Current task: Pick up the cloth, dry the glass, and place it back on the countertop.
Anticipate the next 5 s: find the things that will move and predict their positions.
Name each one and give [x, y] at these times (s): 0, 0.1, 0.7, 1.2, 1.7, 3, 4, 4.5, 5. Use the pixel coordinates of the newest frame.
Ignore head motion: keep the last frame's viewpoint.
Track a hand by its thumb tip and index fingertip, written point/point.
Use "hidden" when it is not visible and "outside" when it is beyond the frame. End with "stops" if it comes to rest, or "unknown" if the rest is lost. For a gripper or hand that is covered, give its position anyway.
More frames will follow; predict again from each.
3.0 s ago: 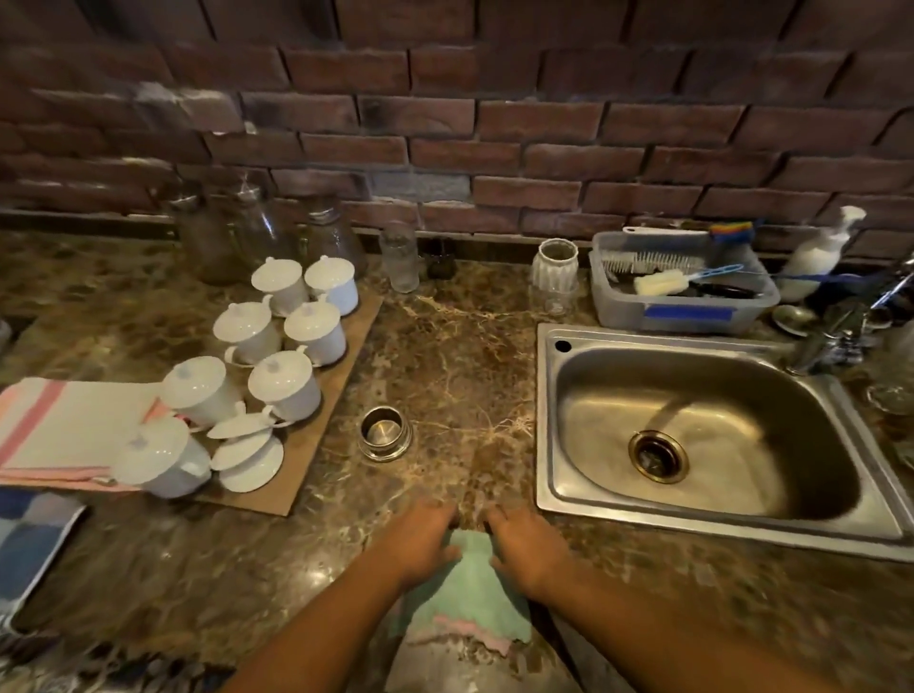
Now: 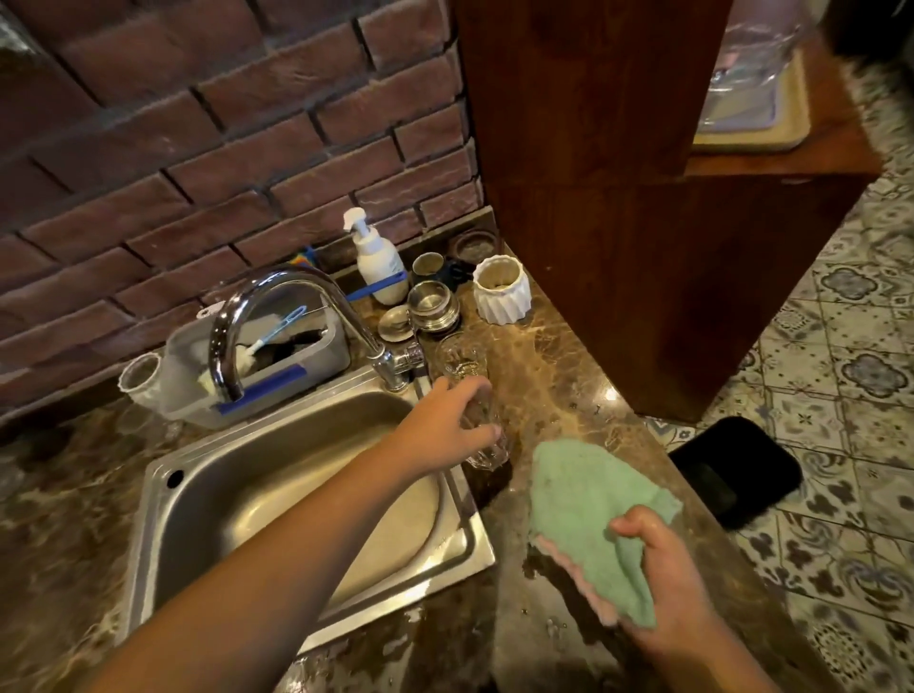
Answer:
green and pink cloth: [593, 526] [573, 493] [183, 553] outside outside outside outside outside outside
clear drinking glass: [483, 429] [469, 435] [153, 555] outside outside outside outside outside outside
left hand: [502, 428]/[496, 387] [484, 415]/[479, 374] [145, 537]/[128, 390] outside outside outside outside outside outside
right hand: [601, 534]/[570, 499] [572, 506]/[556, 471] [129, 660]/[152, 501] outside outside outside outside unknown

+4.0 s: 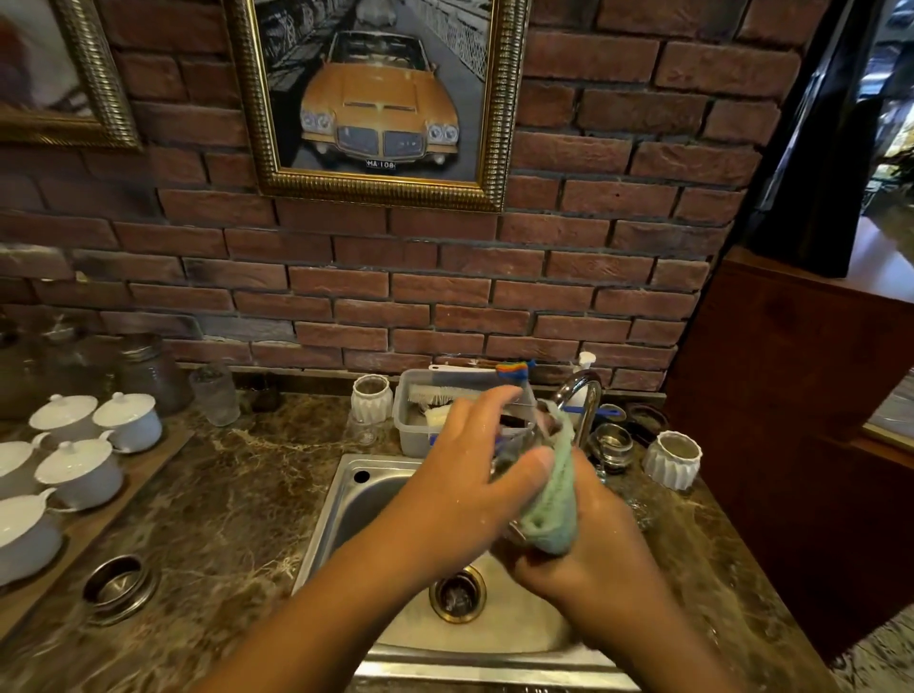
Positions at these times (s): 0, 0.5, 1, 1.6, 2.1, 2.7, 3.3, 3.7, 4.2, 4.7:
green and pink cloth: [551, 493] [565, 593] [582, 497] [561, 503] [478, 557] [493, 570] [484, 568] [479, 560] [471, 573] [459, 582]
clear drinking glass: [520, 464] [536, 545] [536, 475] [456, 579] [440, 575] [462, 547] [464, 537] [456, 536] [454, 552] [439, 560]
left hand: [555, 453]/[536, 384] [556, 512]/[578, 411] [510, 476]/[533, 482] [423, 525]/[464, 555] [426, 508]/[460, 530] [437, 497]/[459, 498] [429, 479]/[461, 503] [425, 480]/[458, 501] [413, 488]/[439, 518] [412, 509]/[435, 526]
right hand: [489, 545]/[513, 444] [547, 590]/[504, 521] [501, 530]/[557, 448] [544, 498]/[542, 471] [475, 608]/[438, 522] [467, 558]/[451, 519] [439, 603]/[420, 577] [438, 578]/[422, 558] [422, 605]/[410, 585] [418, 609]/[405, 589]

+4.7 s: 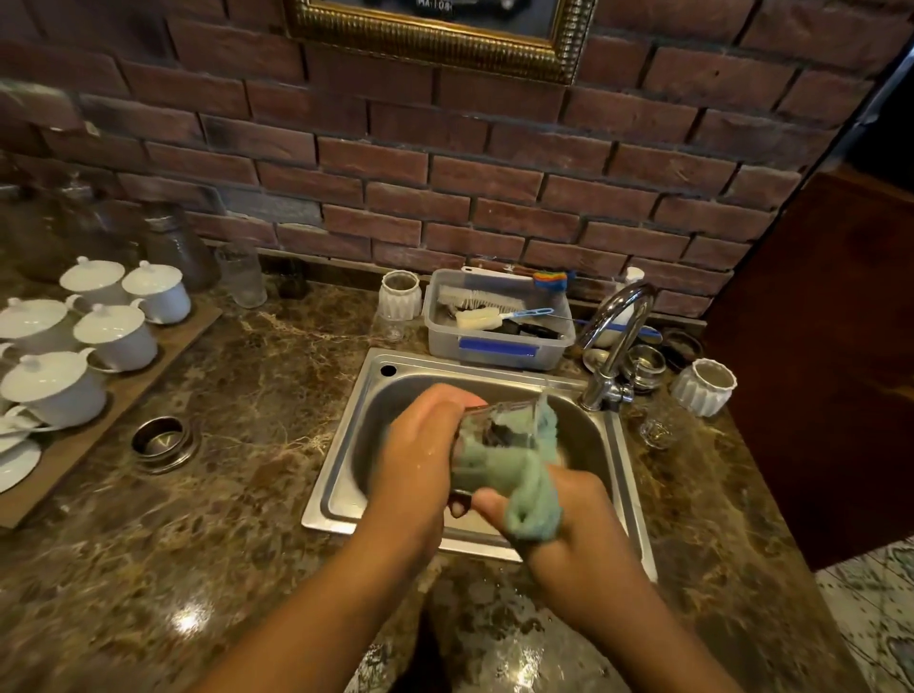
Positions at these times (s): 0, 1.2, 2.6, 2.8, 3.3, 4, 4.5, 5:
green and pink cloth: [517, 472] [548, 477] [443, 501] [418, 508] [382, 558] [349, 567] [409, 556] [668, 598]
clear drinking glass: [491, 450] [479, 506] [383, 540] [366, 533] [309, 526] [210, 522] [243, 535] [243, 535]
left hand: [465, 398]/[490, 417] [468, 425]/[542, 493] [365, 475]/[437, 521] [346, 495]/[403, 507] [350, 542]/[316, 489] [250, 549]/[213, 502] [274, 515]/[189, 461] [649, 567]/[636, 518]
right hand: [474, 491]/[459, 472] [524, 443]/[503, 443] [450, 464]/[409, 479] [422, 472]/[387, 483] [391, 498]/[357, 522] [352, 561]/[350, 533] [418, 574]/[386, 544] [707, 612]/[610, 532]

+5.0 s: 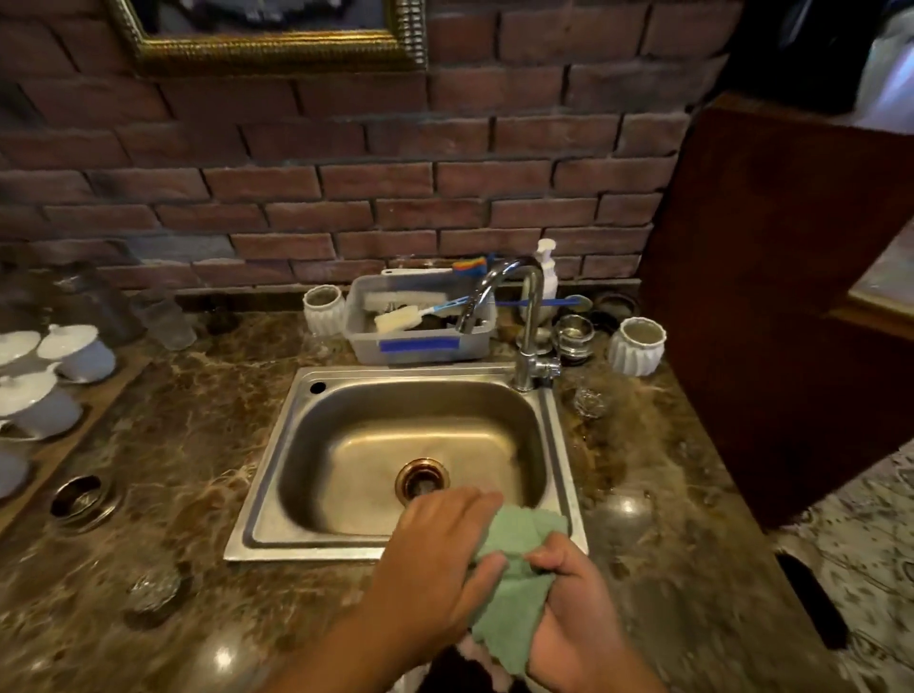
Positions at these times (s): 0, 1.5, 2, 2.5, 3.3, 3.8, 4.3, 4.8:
green and pink cloth: [514, 579] [693, 486] [687, 407] [454, 362] [395, 399] [400, 431] [412, 407] [405, 437]
clear drinking glass: [593, 391] [597, 386] [573, 404] [428, 378] [379, 406] [364, 453] [395, 411] [372, 438]
left hand: [503, 549]/[503, 500] [614, 407]/[619, 370] [584, 358]/[586, 348] [433, 334]/[450, 324] [388, 333]/[404, 344] [366, 402]/[387, 324] [392, 337]/[402, 344] [373, 383]/[385, 322]
right hand: [520, 591]/[459, 520] [720, 466]/[681, 464] [669, 400]/[650, 418] [397, 415]/[426, 296] [354, 460]/[361, 345] [357, 496]/[348, 401] [365, 474]/[388, 348] [362, 474]/[348, 401]

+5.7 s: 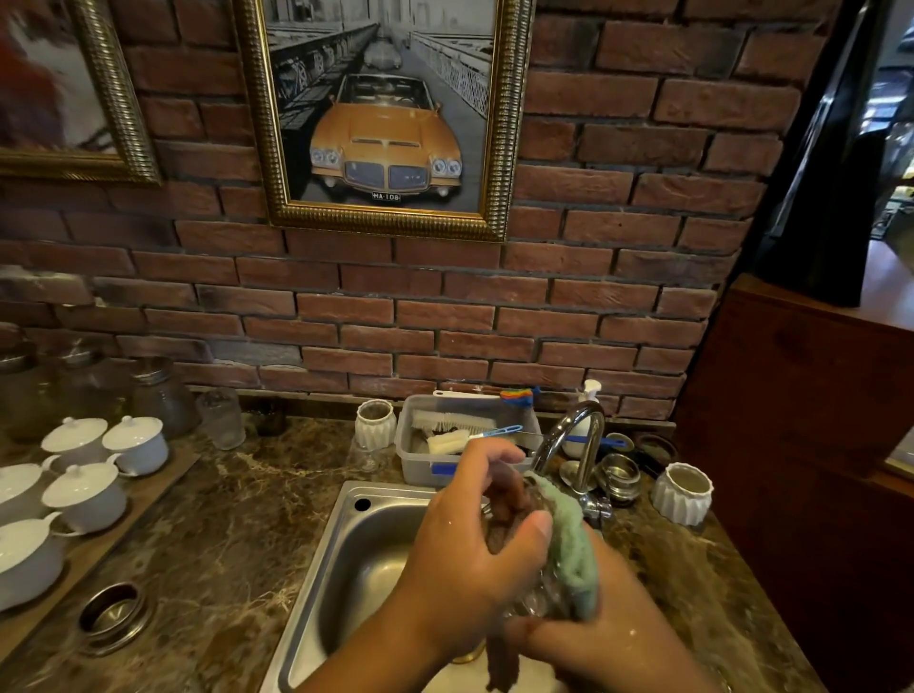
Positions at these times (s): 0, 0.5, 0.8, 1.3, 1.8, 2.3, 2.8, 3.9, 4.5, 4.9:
green and pink cloth: [568, 550] [571, 538] [537, 550] [591, 602] [554, 549] [571, 600] [557, 530] [567, 537] [603, 543] [583, 546]
clear drinking glass: [528, 560] [533, 551] [515, 549] [551, 594] [520, 561] [541, 589] [518, 537] [523, 549] [549, 551] [539, 550]
left hand: [547, 519]/[535, 461] [546, 499]/[540, 468] [523, 481]/[519, 478] [553, 567]/[567, 483] [536, 486]/[526, 477] [544, 546]/[545, 465] [541, 493]/[523, 455] [545, 525]/[533, 464] [560, 518]/[551, 451] [551, 529]/[537, 460]
right hand: [509, 634]/[505, 489] [505, 609]/[523, 488] [464, 624]/[505, 486] [561, 615]/[495, 525] [512, 572]/[528, 498] [543, 628]/[506, 542] [482, 584]/[526, 464] [492, 613]/[519, 482] [508, 604]/[526, 487] [493, 585]/[518, 494]

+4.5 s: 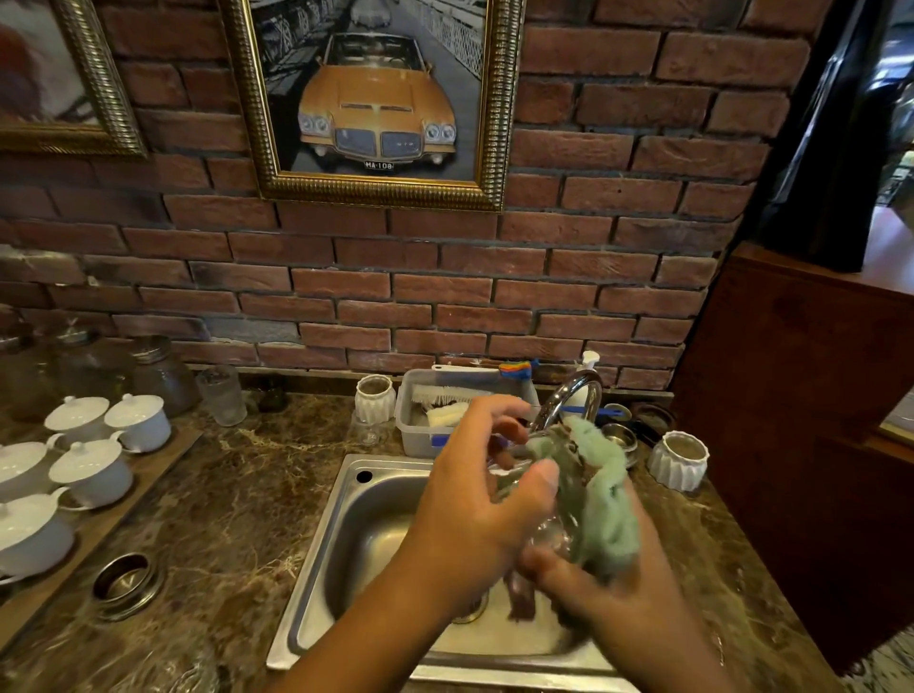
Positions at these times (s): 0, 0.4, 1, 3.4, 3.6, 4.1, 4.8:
green and pink cloth: [597, 500] [576, 503] [595, 496] [511, 590] [528, 563] [514, 574] [514, 559]
clear drinking glass: [543, 507] [533, 507] [537, 482] [491, 548] [497, 539] [473, 539] [476, 538]
left hand: [553, 475]/[545, 412] [544, 486]/[532, 422] [524, 465]/[499, 455] [466, 494]/[481, 519] [484, 492]/[491, 508] [486, 482]/[506, 512] [465, 507]/[478, 494]
right hand: [503, 558]/[521, 450] [489, 541]/[512, 454] [490, 537]/[571, 448] [456, 616]/[442, 580] [498, 563]/[482, 522] [461, 613]/[453, 598] [473, 561]/[467, 545]

